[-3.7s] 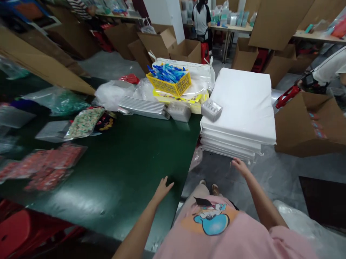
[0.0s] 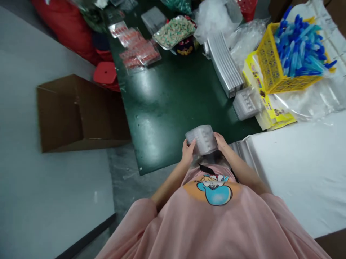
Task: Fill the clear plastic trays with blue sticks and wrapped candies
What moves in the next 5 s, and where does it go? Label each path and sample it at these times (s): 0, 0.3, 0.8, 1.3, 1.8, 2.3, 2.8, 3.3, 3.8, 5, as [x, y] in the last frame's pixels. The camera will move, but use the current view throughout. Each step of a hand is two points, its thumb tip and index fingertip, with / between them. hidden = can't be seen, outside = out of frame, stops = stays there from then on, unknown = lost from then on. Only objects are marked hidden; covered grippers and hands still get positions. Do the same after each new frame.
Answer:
stack of clear plastic trays: [202, 140] [189, 139] [185, 140] [186, 138] stops
clear plastic tray: hidden hidden hidden hidden [218, 131] [226, 124] [231, 125] stops
left hand: [194, 140]/[190, 138] [185, 140]/[182, 137] [194, 138]/[193, 128] [198, 136]/[200, 128] [198, 136]/[200, 129] [199, 135]/[201, 128] [197, 136]/[196, 126] stops
right hand: [212, 133]/[210, 135] [202, 137]/[201, 136] [198, 140]/[199, 140] [200, 138]/[201, 139] [228, 129]/[230, 126] [220, 131]/[229, 123] [197, 141]/[199, 143] [197, 139]/[200, 141] [196, 138]/[198, 140] [210, 138]/[206, 133]

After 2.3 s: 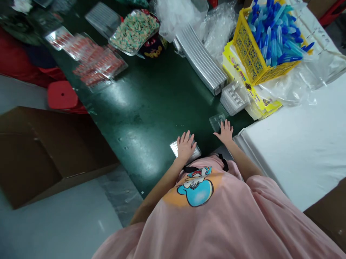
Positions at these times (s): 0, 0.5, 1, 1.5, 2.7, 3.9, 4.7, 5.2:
stack of clear plastic trays: [185, 149] [185, 149] [185, 150] [186, 149] [185, 150] [184, 150] [161, 168] [161, 167]
clear plastic tray: hidden hidden hidden hidden [204, 129] [210, 131] stops
clear plastic tray: hidden hidden hidden hidden hidden hidden [185, 141] [193, 140]
left hand: [196, 143]/[195, 135] [194, 145]/[189, 134] [194, 145]/[190, 134] [194, 145]/[189, 134] [193, 144]/[189, 134] [193, 144]/[188, 134] [166, 160]/[159, 151] [167, 162]/[162, 152]
right hand: [215, 132]/[221, 122] [195, 150]/[197, 151] [195, 149]/[198, 149] [194, 148]/[196, 148] [206, 142]/[202, 138] [193, 146]/[194, 146] [192, 146]/[190, 140] [194, 151]/[192, 144]

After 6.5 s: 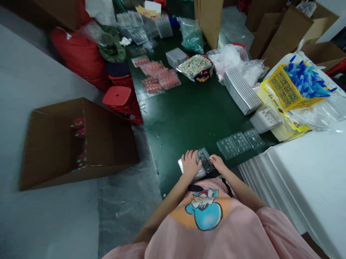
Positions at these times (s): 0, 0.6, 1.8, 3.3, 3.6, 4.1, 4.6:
stack of clear plastic trays: [192, 167] [186, 170] [178, 175] [179, 178] [171, 186] [169, 191] [170, 196]
clear plastic tray: [204, 160] [210, 154] [216, 155] stops
left hand: [199, 160]/[196, 151] [192, 165]/[188, 156] [182, 170]/[177, 160] [180, 172]/[177, 163] [174, 179]/[166, 171] [170, 184]/[160, 179] [173, 190]/[164, 183]
right hand: [211, 158]/[210, 161] [210, 165]/[209, 156] [207, 163]/[205, 162] [187, 173]/[188, 174] [193, 165]/[193, 168] [189, 181]/[185, 177] [174, 197]/[177, 198]

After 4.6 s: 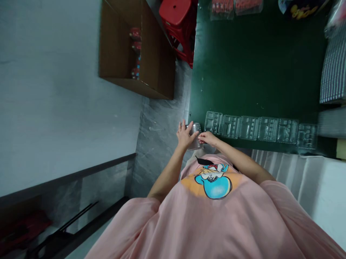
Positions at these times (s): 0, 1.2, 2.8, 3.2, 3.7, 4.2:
stack of clear plastic trays: [194, 136] [180, 140] [198, 105] [243, 94] stops
clear plastic tray: hidden [197, 123] [200, 114] stops
left hand: [197, 132]/[192, 123] [174, 135]/[175, 128] [190, 98]/[189, 89] [254, 86]/[250, 79] stops
right hand: [196, 138]/[198, 140] [206, 125]/[204, 127] [215, 106]/[212, 102] [250, 96]/[249, 96] [250, 96]/[251, 97] [284, 96]/[278, 97]

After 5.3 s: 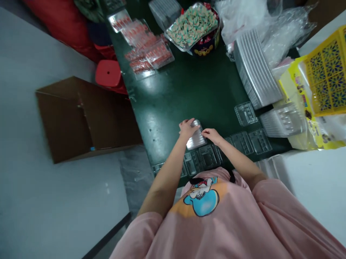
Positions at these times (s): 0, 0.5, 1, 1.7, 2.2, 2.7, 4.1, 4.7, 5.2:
stack of clear plastic trays: [194, 135] [193, 135] [194, 135] [194, 134] [193, 134] [190, 134] [175, 137] stops
clear plastic tray: hidden hidden [218, 123] [229, 120] stops
left hand: [199, 126]/[194, 119] [200, 127]/[195, 120] [199, 126]/[195, 119] [199, 124]/[195, 119] [200, 125]/[195, 118] [195, 126]/[192, 120] [179, 132]/[173, 123] [176, 132]/[169, 124] [180, 132]/[173, 123]
right hand: [201, 134]/[202, 134] [200, 134]/[202, 135] [225, 122]/[224, 120] [212, 129]/[210, 125] [199, 131]/[201, 132] [220, 122]/[218, 122] [203, 128]/[202, 129] [194, 138]/[192, 128] [200, 127]/[201, 120]

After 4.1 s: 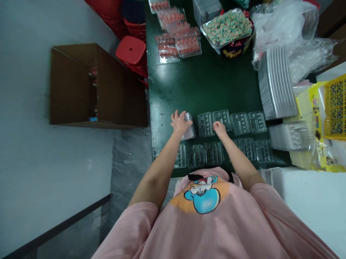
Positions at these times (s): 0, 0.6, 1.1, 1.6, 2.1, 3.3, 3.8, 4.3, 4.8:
stack of clear plastic trays: [186, 127] [185, 127] [187, 127] [184, 128] [170, 130] [167, 129] stops
clear plastic tray: [222, 120] [222, 120] [224, 125] [224, 127] stops
left hand: [191, 122]/[187, 113] [188, 122]/[183, 112] [192, 122]/[187, 113] [190, 123]/[187, 114] [174, 125]/[172, 116] [170, 123]/[165, 114] [170, 123]/[166, 114] unknown
right hand: [214, 124]/[212, 126] [202, 132]/[203, 122] [211, 123]/[213, 117] [188, 129]/[190, 131] [190, 130]/[188, 131] [238, 113]/[243, 107] [240, 117]/[244, 111] [220, 121]/[222, 115] [219, 115]/[224, 110]

